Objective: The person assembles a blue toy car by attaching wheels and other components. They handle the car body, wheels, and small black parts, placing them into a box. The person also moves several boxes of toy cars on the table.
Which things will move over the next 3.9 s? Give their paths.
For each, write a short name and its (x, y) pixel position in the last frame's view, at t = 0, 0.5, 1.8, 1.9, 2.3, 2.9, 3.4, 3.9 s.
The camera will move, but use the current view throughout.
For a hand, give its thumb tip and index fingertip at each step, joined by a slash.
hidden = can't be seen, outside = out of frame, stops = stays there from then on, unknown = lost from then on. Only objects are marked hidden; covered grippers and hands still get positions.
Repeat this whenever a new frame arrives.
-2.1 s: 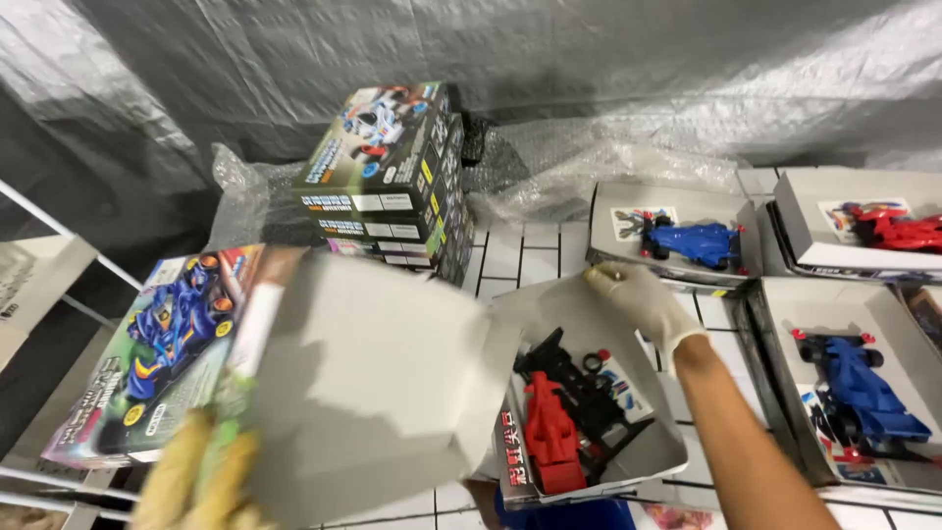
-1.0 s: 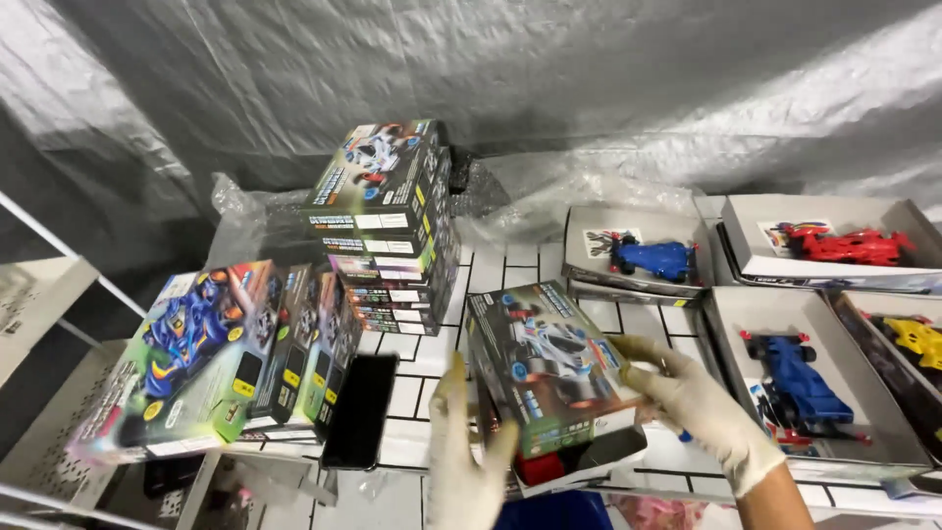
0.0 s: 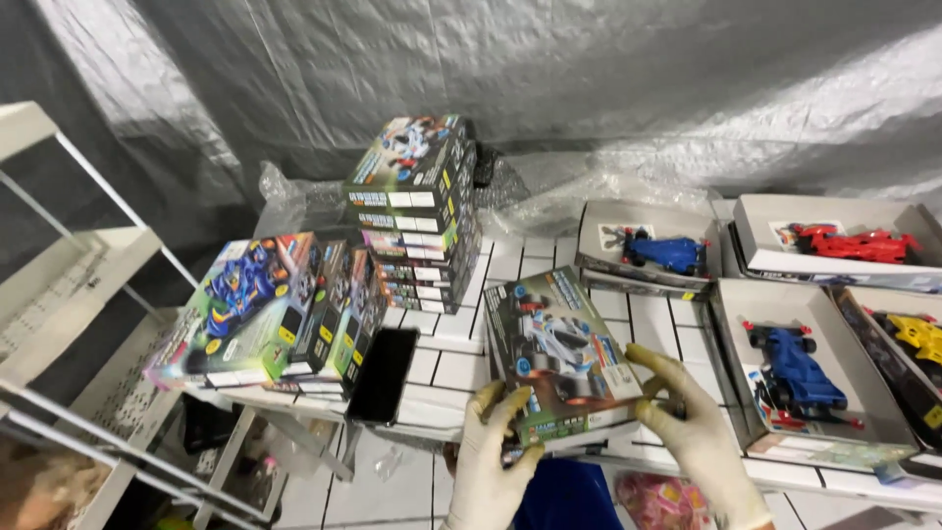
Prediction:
printed toy car box lid: (562, 353) (556, 357) (551, 352) (549, 350) (549, 347) (543, 341) (544, 342) (552, 341)
left hand: (538, 450)/(528, 390) (534, 454)/(523, 400) (586, 447)/(560, 376) (579, 440)/(569, 384) (576, 432)/(580, 383) (578, 428)/(571, 383) (583, 420)/(580, 385) (575, 420)/(559, 356)
right hand: (633, 406)/(626, 352) (628, 429)/(618, 376) (617, 433)/(623, 417) (614, 432)/(621, 414) (617, 429)/(618, 421) (604, 422)/(607, 407) (606, 415)/(613, 413) (634, 395)/(617, 372)

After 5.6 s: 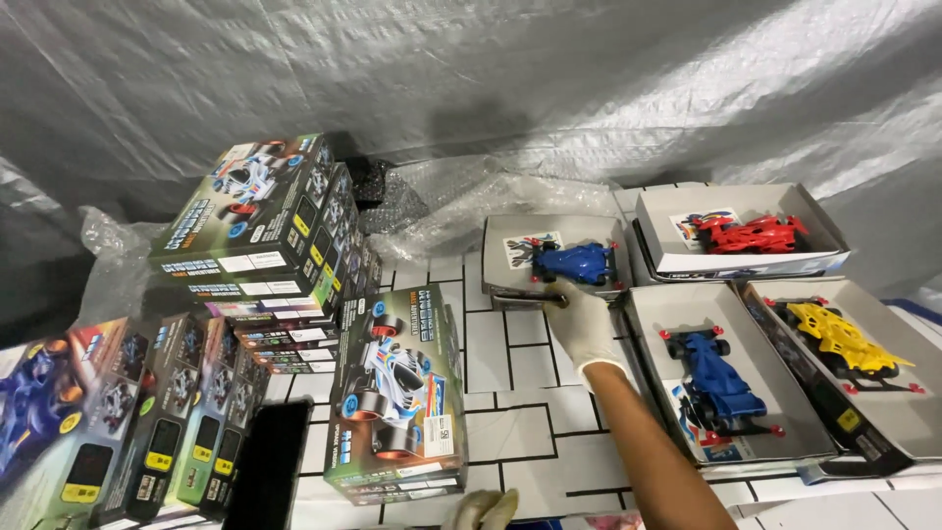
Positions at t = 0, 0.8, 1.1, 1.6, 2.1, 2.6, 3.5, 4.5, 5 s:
grey cardboard box tray: (556, 256) (551, 436) (542, 468) (538, 454) stops
blue toy car body: (574, 262) (579, 411) (547, 467) (538, 465) (548, 471) (538, 462) (520, 442) (534, 464) (508, 451)
small screwdriver: hidden hidden hidden (626, 479) (625, 482) (613, 441) (555, 394) (583, 415) (587, 424)
left hand: (529, 481)/(508, 483) (478, 488)/(451, 452) outside/(446, 501) (453, 517)/(451, 501) (552, 435)/(527, 401) (541, 434)/(532, 411) (531, 465)/(507, 399) (545, 482)/(525, 431) (520, 464)/(491, 433)
right hand: (556, 304)/(549, 287) (601, 495)/(596, 483) (623, 504)/(592, 474) (610, 476)/(602, 441) (604, 479)/(594, 443) (583, 434)/(576, 418) (537, 395)/(530, 382) (551, 405)/(546, 415) (563, 425)/(550, 411)

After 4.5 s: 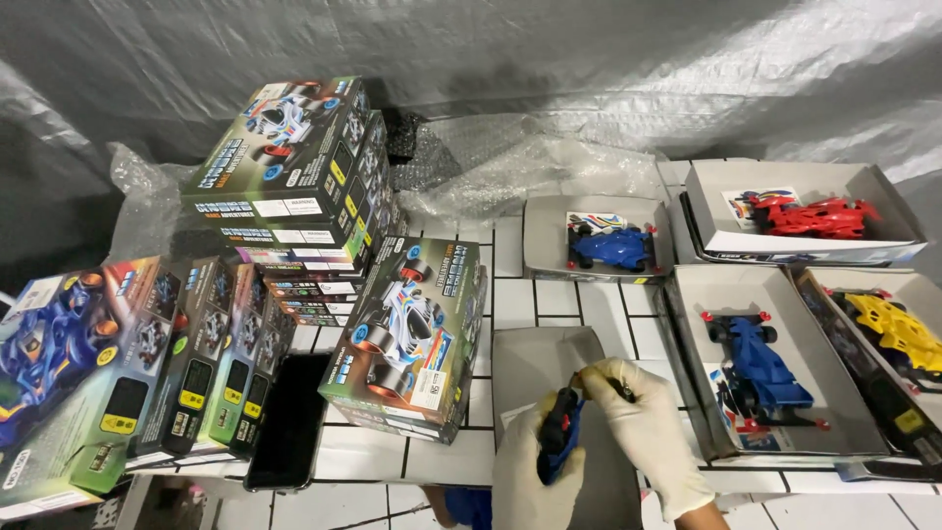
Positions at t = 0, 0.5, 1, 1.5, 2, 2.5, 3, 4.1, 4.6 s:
blue toy car body: (559, 433) (532, 418) (524, 425) (529, 430) (514, 398) (522, 399) (521, 406) (536, 419) (529, 430)
small screwdriver: (618, 389) (620, 398) (601, 444) (594, 438) (592, 426) (590, 415) (592, 423) (625, 414) (622, 394)
left hand: (572, 451)/(555, 399) (547, 432)/(518, 398) (543, 439)/(495, 398) (559, 444)/(513, 402) (518, 384)/(481, 354) (535, 400)/(495, 374) (538, 410)/(500, 377) (553, 431)/(521, 382) (547, 438)/(510, 392)
right hand: (585, 376)/(579, 385) (595, 397)/(582, 381) (576, 435)/(578, 430) (577, 430)/(582, 430) (578, 437)/(558, 426) (571, 415)/(569, 402) (580, 420)/(577, 405) (591, 403)/(585, 365) (589, 387)/(580, 362)

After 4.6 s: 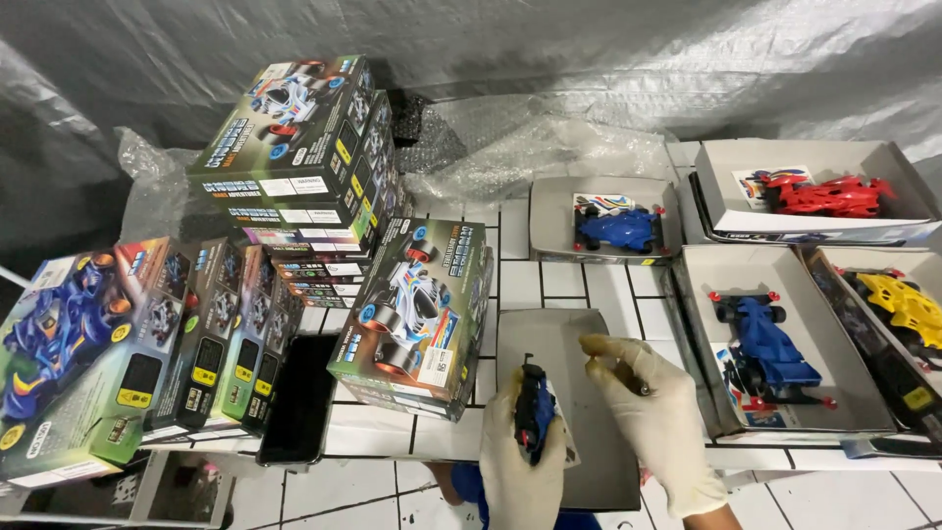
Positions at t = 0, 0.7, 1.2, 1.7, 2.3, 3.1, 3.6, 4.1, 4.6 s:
blue toy car body: (536, 412) (550, 416) (558, 415) (571, 384) (576, 377) (560, 383) (527, 385) (518, 392) (520, 393)
small screwdriver: (629, 377) (609, 444) (605, 450) (648, 421) (648, 435) (631, 439) (621, 441) hidden hidden
left hand: (554, 420)/(516, 375) (570, 432)/(535, 361) (567, 426)/(543, 359) (560, 419)/(587, 339) (563, 423)/(591, 337) (568, 413)/(566, 342) (532, 385)/(487, 337) (522, 391)/(469, 350) (527, 394)/(473, 366)
right hand: (596, 370)/(586, 346) (563, 439)/(573, 429) (580, 440)/(576, 422) (613, 413)/(603, 419) (616, 417)/(618, 406) (616, 419)/(596, 415) (587, 436)/(587, 428) (570, 443)/(565, 441) (571, 447)/(574, 451)

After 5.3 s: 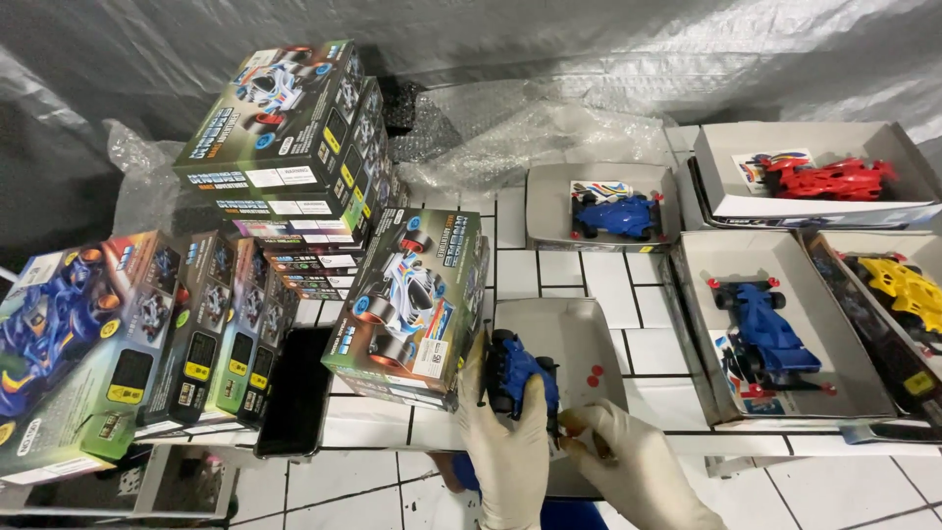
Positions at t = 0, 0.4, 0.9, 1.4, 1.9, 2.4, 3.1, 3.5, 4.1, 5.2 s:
blue toy car body: (523, 380) (535, 390) (539, 391) (536, 394) (553, 414) (561, 402) (579, 403) (544, 399) (559, 388) (581, 359)
small screwdriver: (601, 445) (635, 407) (624, 417) (618, 429) hidden hidden (657, 417) (666, 412) hidden hidden
left hand: (529, 378)/(483, 339) (534, 393)/(487, 341) (553, 402)/(524, 362) (554, 411)/(534, 375) (568, 432)/(548, 376) (556, 427)/(544, 378) (564, 438)/(558, 384) (548, 423)/(530, 382) (560, 437)/(545, 377) (505, 418)/(473, 390)
right hand: (574, 445)/(567, 429) (599, 402)/(583, 373) (591, 415)/(575, 394) (583, 434)/(570, 400) (579, 402)/(583, 375) (598, 398)/(584, 379) (620, 402)/(616, 400) (631, 403)/(621, 398) (541, 433)/(573, 360) (571, 383)/(590, 329)

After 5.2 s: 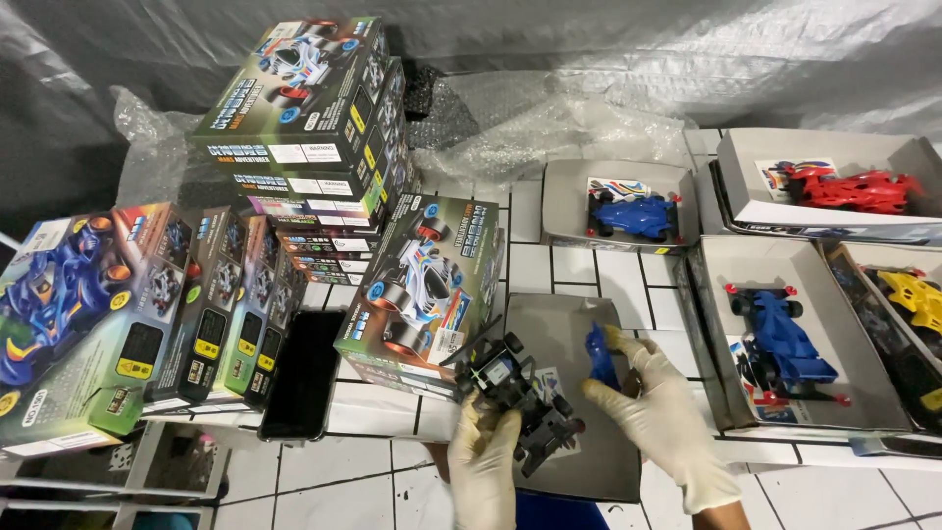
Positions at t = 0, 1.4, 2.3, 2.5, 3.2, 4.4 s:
blue toy car body: (601, 358) (554, 364) stops
black toy car chassis: (518, 397) (542, 407) (549, 412) (550, 411) (559, 409) (526, 405)
left hand: (516, 413)/(484, 383) (547, 451)/(551, 429) (535, 457)/(557, 447) (536, 453)/(557, 435) (546, 449)/(561, 453) (559, 443)/(557, 433)
right hand: (590, 381)/(609, 328) (563, 444)/(549, 417) (559, 453)/(547, 424) (559, 447)/(546, 419) (562, 444)/(552, 420) (571, 440)/(561, 431)

